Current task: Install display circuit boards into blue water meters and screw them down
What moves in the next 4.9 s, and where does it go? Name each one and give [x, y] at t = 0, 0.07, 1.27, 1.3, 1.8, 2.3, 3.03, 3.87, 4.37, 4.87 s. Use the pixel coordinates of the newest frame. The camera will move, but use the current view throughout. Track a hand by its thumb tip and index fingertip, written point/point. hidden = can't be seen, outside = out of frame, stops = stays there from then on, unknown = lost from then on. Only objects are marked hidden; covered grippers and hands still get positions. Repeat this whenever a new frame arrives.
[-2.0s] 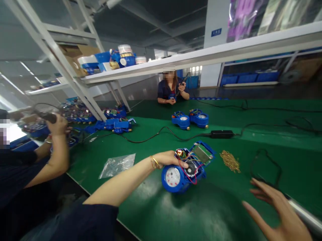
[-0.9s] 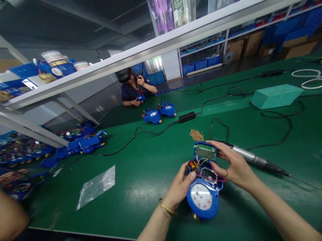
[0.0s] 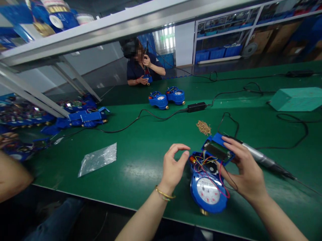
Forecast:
left hand: [190, 154]/[191, 151] [194, 151]/[195, 154] [199, 156]/[204, 158] [199, 155]/[204, 158] [203, 154]/[203, 158] [205, 154]/[203, 155] [207, 156]/[207, 160] [208, 155]/[208, 157] [212, 159]/[208, 162] [209, 156]/[203, 159]
right hand: [218, 161]/[224, 144] [217, 161]/[224, 144] [214, 161]/[225, 145] [214, 161]/[225, 145] [216, 161]/[222, 149] [219, 161]/[229, 148] [220, 163]/[231, 150] [221, 162]/[230, 146] [220, 164]/[228, 145] [218, 163]/[223, 142]

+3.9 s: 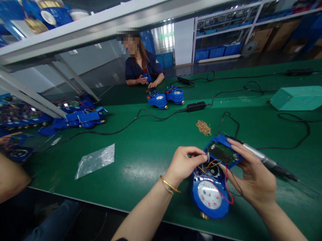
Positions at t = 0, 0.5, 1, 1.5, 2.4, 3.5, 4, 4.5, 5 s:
LCD circuit board in blue holder: [221, 153] [221, 153] [218, 152] [214, 155] [213, 155] [203, 151] [202, 149] [207, 153] [205, 151]
left hand: [208, 158]/[209, 159] [213, 161]/[208, 164] [209, 158]/[204, 161] [208, 167]/[212, 141] [207, 166]/[210, 145] [204, 160]/[197, 148] [202, 157]/[195, 147] [205, 161]/[202, 145] [206, 162]/[198, 142]
right hand: [222, 165]/[232, 148] [221, 166]/[229, 147] [219, 165]/[224, 144] [217, 166]/[218, 145] [214, 167]/[216, 148] [214, 170]/[214, 176] [210, 165]/[212, 173] [211, 166]/[209, 171] [207, 164]/[208, 162]

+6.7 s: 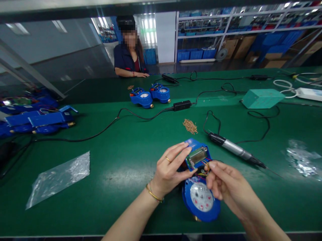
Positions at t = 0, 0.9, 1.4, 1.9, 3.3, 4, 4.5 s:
right hand: [209, 163]/[205, 171] [204, 166]/[203, 169] [204, 164]/[202, 171] [205, 163]/[203, 169] [206, 165]/[204, 170] [208, 165]/[207, 168] [202, 169]/[205, 178]

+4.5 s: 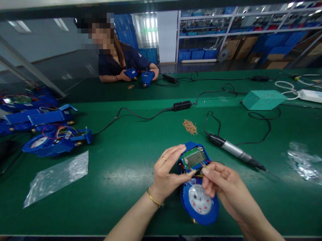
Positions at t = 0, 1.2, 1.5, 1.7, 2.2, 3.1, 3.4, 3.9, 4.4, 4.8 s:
left hand: [194, 170]/[187, 149] [201, 171]/[191, 149] [202, 172]/[192, 149] [202, 172]/[192, 149] [201, 172]/[190, 148] [200, 173]/[187, 148] [200, 172]/[188, 147] [198, 171]/[189, 149] [202, 180]/[193, 154] [204, 177]/[191, 155]
right hand: [201, 171]/[204, 180] [197, 174]/[195, 176] [201, 171]/[197, 175] [201, 172]/[198, 176] [198, 174]/[197, 177] [198, 173]/[197, 176] [197, 176]/[197, 175] [192, 170]/[195, 176] [191, 171]/[193, 179] [193, 174]/[192, 179]

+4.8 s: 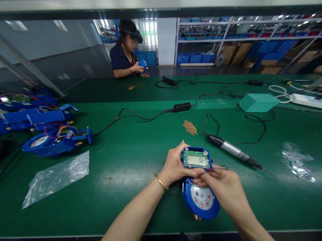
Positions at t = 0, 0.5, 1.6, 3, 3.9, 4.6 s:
LCD circuit board in blue holder: [196, 159] [193, 156] [190, 156] [187, 154] [194, 156] [194, 157]
left hand: [206, 174]/[193, 153] [205, 166]/[190, 149] [200, 165]/[187, 148] [197, 162]/[185, 147] [205, 165]/[192, 151] [207, 166]/[193, 152]
right hand: [196, 170]/[195, 176] [218, 170]/[221, 169] [207, 153]/[214, 162] [202, 153]/[202, 160] [205, 162]/[199, 166] [204, 167]/[200, 163]

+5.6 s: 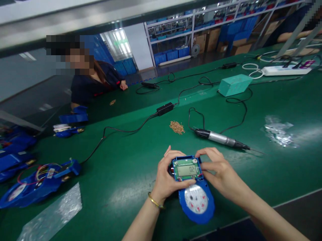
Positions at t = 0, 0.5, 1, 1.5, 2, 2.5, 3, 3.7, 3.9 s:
blue water meter: [195, 193] [193, 193] [193, 193] [194, 192] [195, 194] [198, 196] [190, 199] [186, 200] [186, 200]
LCD circuit board in blue holder: [187, 169] [189, 170] [188, 171] [191, 171] [195, 177] [199, 178] [190, 182] stops
left hand: [198, 183]/[185, 159] [195, 183]/[189, 159] [197, 183]/[186, 160] [201, 186]/[190, 160] [201, 194]/[197, 167] [206, 201]/[204, 167] [194, 197]/[188, 169] [194, 202]/[188, 165] [194, 205]/[190, 168]
right hand: [200, 167]/[198, 176] [198, 168]/[191, 173] [197, 169]/[191, 175] [199, 171]/[193, 176] [202, 176]/[194, 179] [206, 180]/[197, 182] [198, 178]/[190, 183] [194, 182]/[190, 185] [196, 183]/[191, 187]

